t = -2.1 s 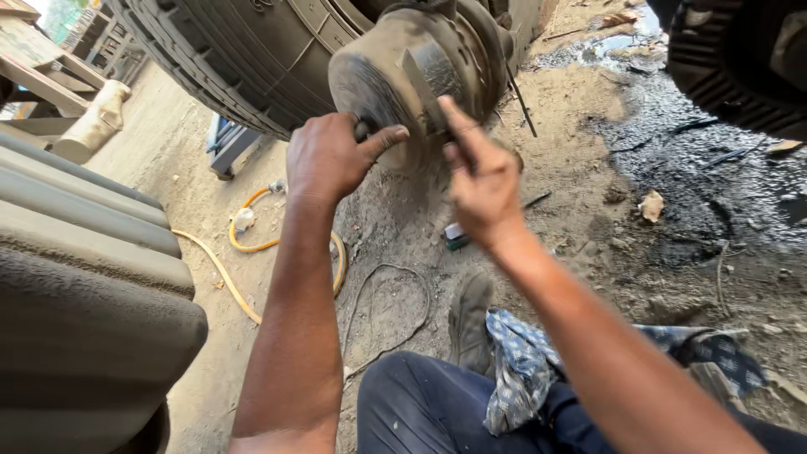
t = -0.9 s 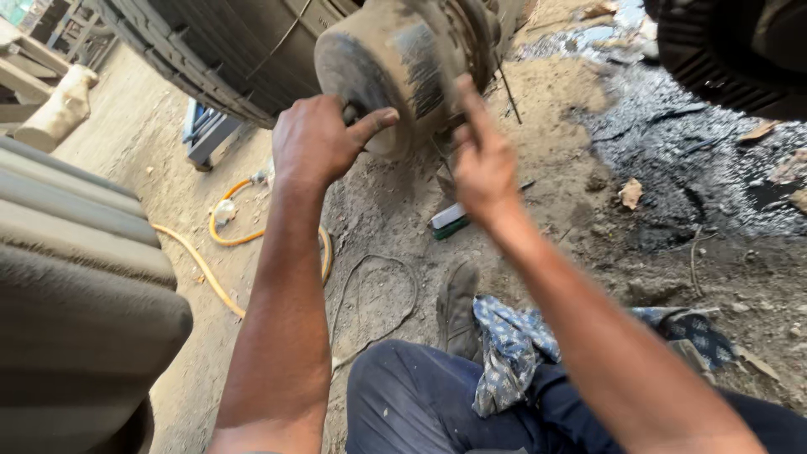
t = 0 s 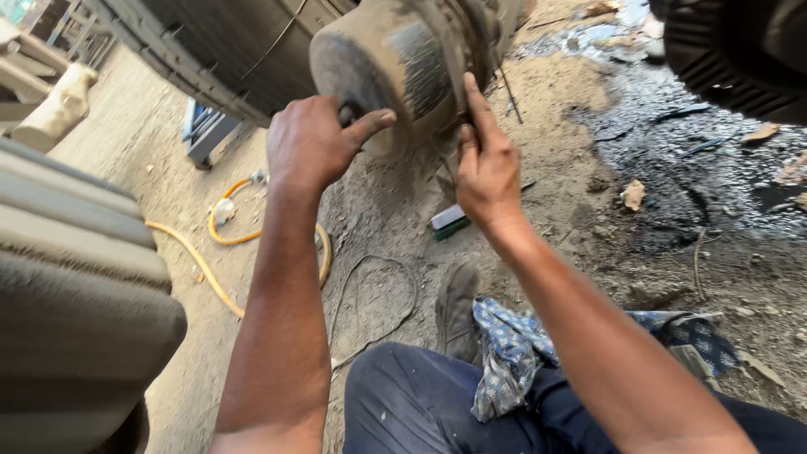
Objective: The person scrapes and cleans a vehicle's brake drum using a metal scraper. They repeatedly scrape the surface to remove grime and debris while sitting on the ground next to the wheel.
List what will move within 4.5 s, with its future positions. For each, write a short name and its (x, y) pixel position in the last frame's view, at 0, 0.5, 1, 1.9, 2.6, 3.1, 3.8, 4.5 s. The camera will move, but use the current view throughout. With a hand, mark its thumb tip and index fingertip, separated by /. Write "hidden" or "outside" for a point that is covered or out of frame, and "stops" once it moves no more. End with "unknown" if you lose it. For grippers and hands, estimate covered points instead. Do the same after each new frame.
metal scraper knife: (459, 81) (447, 75) (409, 92) (430, 92) (459, 65) (431, 74) (453, 25) (408, 52)
left hand: (392, 122)/(336, 131) (392, 121)/(339, 128) (391, 124)/(338, 133) (390, 126)/(339, 133) (380, 109)/(337, 124) (377, 116)/(341, 118) (396, 115)/(349, 117) (389, 107)/(336, 112)
right hand: (445, 164)/(429, 100) (463, 132)/(456, 78) (448, 128)/(427, 69) (451, 143)/(437, 88) (461, 117)/(443, 58) (454, 134)/(437, 67) (473, 96)/(446, 18) (456, 91)/(429, 27)

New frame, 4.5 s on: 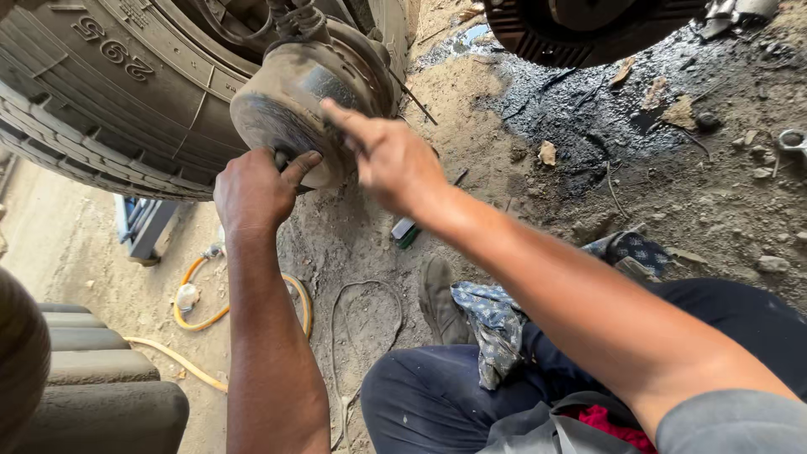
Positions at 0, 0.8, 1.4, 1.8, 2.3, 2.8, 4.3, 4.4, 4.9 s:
metal scraper knife: (322, 108) (300, 122) (317, 105) (329, 93) (314, 83) (336, 71) (317, 64) (314, 78) (317, 57)
right hand: (369, 129)/(333, 87) (360, 163)/(319, 124) (370, 124)/(328, 86) (378, 121)/(346, 91) (346, 84)/(325, 69) (356, 91)/(340, 70) (343, 81)/(326, 70) (347, 82)/(327, 69) (352, 66)/(323, 57)

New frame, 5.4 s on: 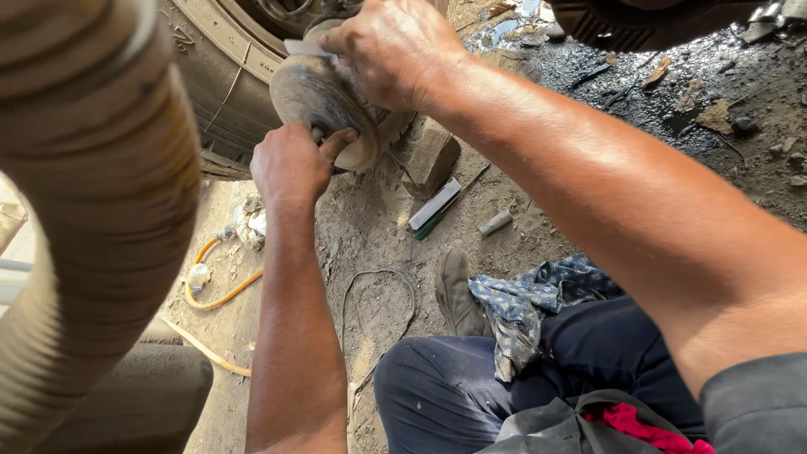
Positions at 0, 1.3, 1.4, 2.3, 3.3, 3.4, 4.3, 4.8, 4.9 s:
metal scraper knife: (313, 49) (380, 58) (350, 86) (394, 126) (338, 65) (333, 68) (349, 83) (328, 81) (349, 51)
left hand: (358, 139)/(311, 156) (353, 138)/(306, 153) (352, 138)/(304, 151) (398, 143)/(393, 147) (325, 68)/(320, 53) (327, 72)/(318, 55) (333, 85)/(311, 93) (330, 107)/(328, 119) (308, 116)/(297, 129)
right hand: (352, 46)/(337, 39) (385, 76)/(372, 34) (378, 102)/(362, 71) (426, 177)/(419, 168) (354, 45)/(357, 16) (345, 58)/(354, 41) (364, 67)/(377, 57) (373, 134)/(374, 132) (381, 94)/(388, 98)

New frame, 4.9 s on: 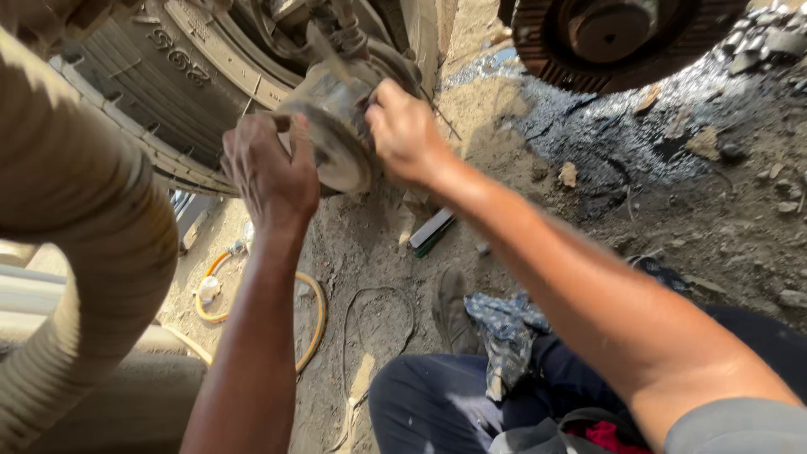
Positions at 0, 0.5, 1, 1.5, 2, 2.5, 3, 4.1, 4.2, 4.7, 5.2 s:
metal scraper knife: (343, 71) (358, 98) (361, 110) (371, 128) (380, 143) (379, 132) (379, 125) (375, 131) (360, 153) (402, 136) (387, 139)
left hand: (307, 124)/(298, 134) (331, 174)/(316, 179) (337, 168)/(318, 168) (331, 163)/(315, 161) (315, 175)/(314, 171) (314, 171)/(312, 167) (313, 174)/(311, 166) (346, 182)/(302, 171) (347, 183)/(303, 170) (345, 194)/(307, 139) (349, 182)/(317, 142)
right hand: (370, 106)/(376, 111) (372, 107)/(385, 112) (369, 108)/(387, 106) (374, 117)/(384, 114) (374, 128)/(384, 129) (375, 122)/(384, 129) (380, 137)/(386, 137) (377, 146)/(383, 149) (372, 156)/(380, 159) (406, 150)/(405, 162) (388, 156)/(390, 163)

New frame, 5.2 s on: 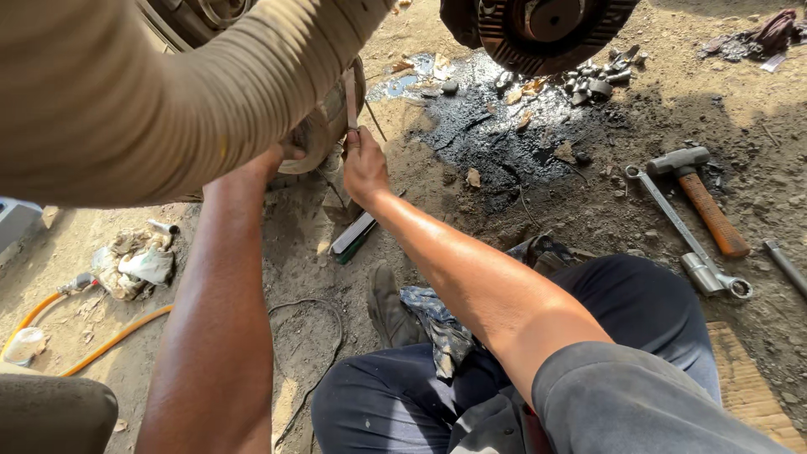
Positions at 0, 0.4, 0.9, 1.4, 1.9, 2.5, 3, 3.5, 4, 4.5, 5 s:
metal scraper knife: (352, 113) (356, 119) (346, 132) (332, 161) (425, 218) (400, 227) (426, 228) (395, 232) (416, 241) (390, 254) (272, 93)
left hand: (315, 145)/(277, 101) (307, 143)/(270, 107) (305, 145)/(265, 106) (305, 148)/(263, 108) (292, 118)/(249, 82) (409, 232)/(414, 232) (417, 243)/(422, 236) (404, 252)/(407, 251) (374, 275)/(374, 268) (359, 301)/(360, 300) (241, 169)/(239, 167)
right hand: (353, 129)/(351, 141) (357, 141)/(348, 159) (344, 155)/(338, 171) (341, 168)/(335, 183) (422, 222)/(420, 228) (414, 251)/(414, 246) (424, 259)/(416, 260) (409, 266)/(410, 273) (427, 259)/(420, 259) (399, 261)/(398, 261) (291, 96)/(310, 104)

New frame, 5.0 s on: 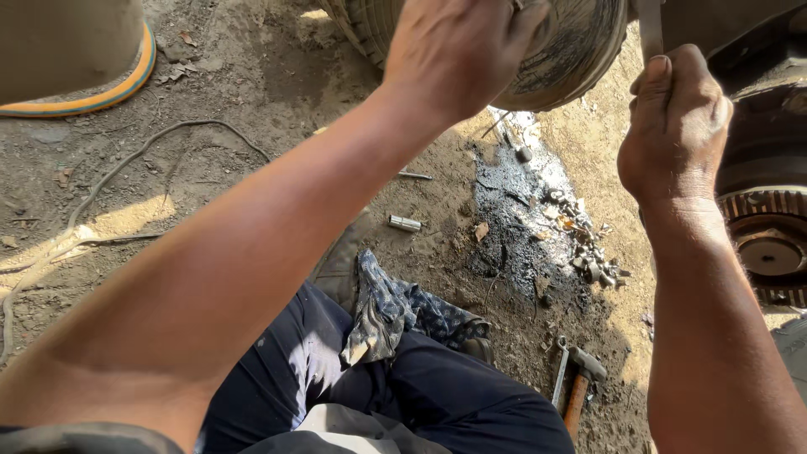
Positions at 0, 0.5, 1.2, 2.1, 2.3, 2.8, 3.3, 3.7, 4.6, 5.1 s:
metal scraper knife: (652, 35) (626, 31) (614, 12) (532, 102) (531, 97) (509, 115) (541, 89) (550, 66) (541, 87) (573, 125)
left hand: (519, 29)/(506, 20) (526, 25)/(516, 22) (534, 17)/(524, 10) (525, 11)/(518, 2) (525, 14)/(519, 3) (520, 10)/outside (484, 31)/(478, 19) (473, 37)/(468, 26) (487, 20)/(484, 7) (497, 12)/outside
right hand: (662, 65)/(651, 89) (620, 54)/outside (626, 33)/outside (523, 110)/(506, 105) (522, 104)/(502, 104) (499, 132)/(483, 133) (554, 100)/(576, 94) (560, 83)/(579, 78) (550, 97)/(565, 87) (594, 138)/(589, 150)

